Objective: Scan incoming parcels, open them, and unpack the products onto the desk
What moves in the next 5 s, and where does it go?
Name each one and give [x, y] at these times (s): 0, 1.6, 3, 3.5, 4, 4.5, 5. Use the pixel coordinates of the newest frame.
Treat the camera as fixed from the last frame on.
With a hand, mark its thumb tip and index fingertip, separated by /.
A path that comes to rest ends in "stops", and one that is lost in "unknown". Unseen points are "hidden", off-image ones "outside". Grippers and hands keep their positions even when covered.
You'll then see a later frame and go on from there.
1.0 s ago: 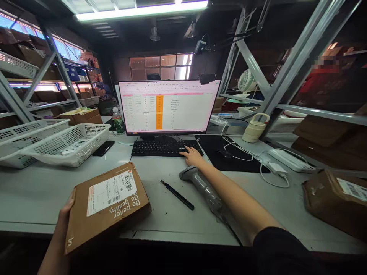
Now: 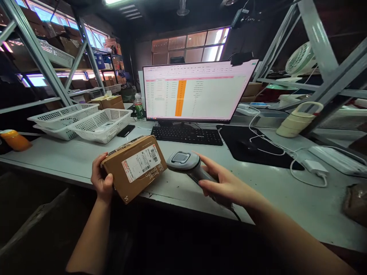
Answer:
brown cardboard parcel with white lettering and printed tape: [135, 168] [139, 179] [139, 168] stops
gray handheld barcode scanner: [195, 170] [210, 167] stops
slim black utility knife: [192, 174] [192, 174] [167, 164] [184, 185] [182, 184] [187, 173] [174, 184]
left hand: [112, 172]/[106, 157] [124, 193]/[114, 184] [142, 181]/[131, 161] [146, 180]/[145, 166] stops
right hand: [197, 182]/[190, 152] [209, 144]/[205, 140] [167, 169]/[159, 164] [172, 188]/[160, 184] [164, 187]/[154, 182] [174, 175]/[161, 170] [164, 186]/[153, 182]

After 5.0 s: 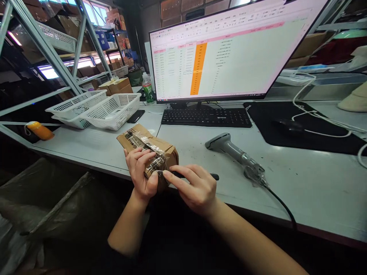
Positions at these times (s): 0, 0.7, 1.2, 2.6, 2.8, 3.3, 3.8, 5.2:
brown cardboard parcel with white lettering and printed tape: [149, 154] [150, 156] [151, 155] [166, 151] [167, 151] [168, 151] [171, 152] [159, 159]
slim black utility knife: [189, 176] [202, 159] [176, 196] [207, 178] [209, 178] [214, 180] [212, 162] [189, 137]
left hand: [154, 170]/[154, 155] [153, 172]/[153, 157] [117, 140]/[122, 133] [164, 170]/[164, 153] [166, 169]/[166, 154] [167, 167]/[169, 153] [187, 181]/[183, 159] [150, 171]/[143, 164]
right hand: [177, 177]/[164, 172] [190, 158]/[178, 153] [176, 185]/[170, 195] [187, 175]/[174, 170] [188, 172]/[176, 167] [194, 175]/[181, 171] [212, 161]/[205, 153] [189, 136]/[184, 137]

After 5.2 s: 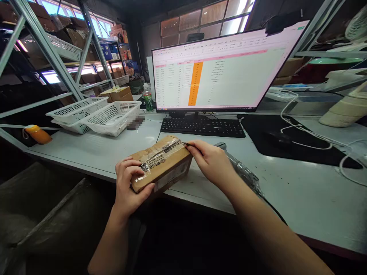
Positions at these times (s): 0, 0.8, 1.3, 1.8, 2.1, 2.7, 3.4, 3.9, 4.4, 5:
brown cardboard parcel with white lettering and printed tape: [161, 166] [151, 162] [158, 167] [166, 168] [163, 168] [159, 173] [159, 163] [155, 165] [157, 165] [101, 148]
slim black utility knife: [189, 145] [185, 151] [227, 137] [280, 170] stops
light blue product box: hidden hidden hidden hidden hidden [159, 161] [159, 161] [159, 161] [148, 154] [171, 146]
left hand: [152, 177]/[145, 170] [150, 179]/[148, 168] [143, 178]/[148, 166] [165, 154]/[165, 142] [163, 146]/[172, 142] [150, 145]/[157, 131] unknown
right hand: [189, 145]/[183, 145] [155, 161]/[157, 164] [226, 136]/[224, 141] [196, 151]/[191, 148] [171, 156]/[168, 149] [182, 181]/[191, 182] [186, 138]/[177, 129] [182, 98]/[176, 62] [169, 149]/[147, 136] [186, 136]/[175, 134]

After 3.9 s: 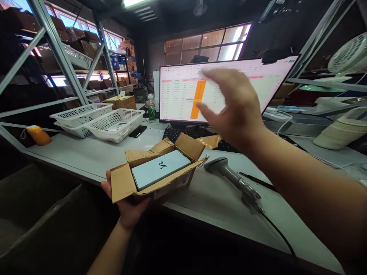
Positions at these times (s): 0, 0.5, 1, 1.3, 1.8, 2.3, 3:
brown cardboard parcel with white lettering and printed tape: [161, 176] [160, 176] [106, 154] stops
gray handheld barcode scanner: [232, 179] [232, 179] [232, 179] [232, 179] [227, 171] [215, 176] [232, 194]
light blue product box: [161, 169] [155, 164] [177, 158] [172, 176] [168, 173] [147, 155] [146, 156]
left hand: [148, 191]/[101, 180] [151, 192]/[139, 177] [109, 176]/[73, 169] [158, 189]/[147, 159] [150, 187]/[140, 165] [149, 169]/[146, 164] [149, 171]/[144, 165]
right hand: [191, 114]/[188, 82] [175, 161]/[153, 145] [192, 150]/[180, 146] [184, 174]/[164, 150] [221, 164]/[225, 146] [218, 183]/[218, 157] [239, 209]/[231, 165]

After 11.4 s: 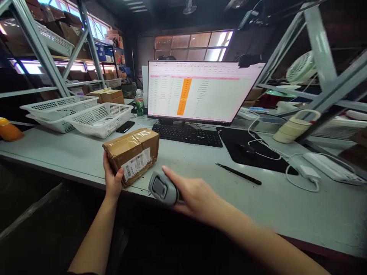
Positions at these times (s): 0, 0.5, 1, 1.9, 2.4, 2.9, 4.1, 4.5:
gray handheld barcode scanner: [166, 190] [199, 170] stops
slim black utility knife: [240, 174] [240, 174] [240, 174] [233, 170] [179, 171] [179, 188] [176, 174] [176, 174]
brown cardboard parcel with clear tape and white label: [132, 156] [132, 156] [133, 156] [148, 161] [149, 157] [153, 159] stops
left hand: [124, 168]/[105, 151] [126, 168]/[105, 152] [126, 168]/[105, 153] [116, 155]/[110, 139] [153, 168]/[156, 154] [162, 184]/[158, 185] [124, 166]/[127, 163] [127, 173]/[128, 179]
right hand: [169, 197]/[163, 165] [211, 146]/[206, 143] [210, 143]/[206, 140] [227, 168]/[221, 160] [182, 178]/[169, 170] [188, 194]/[172, 187] [180, 179]/[165, 172] [177, 180]/[164, 172]

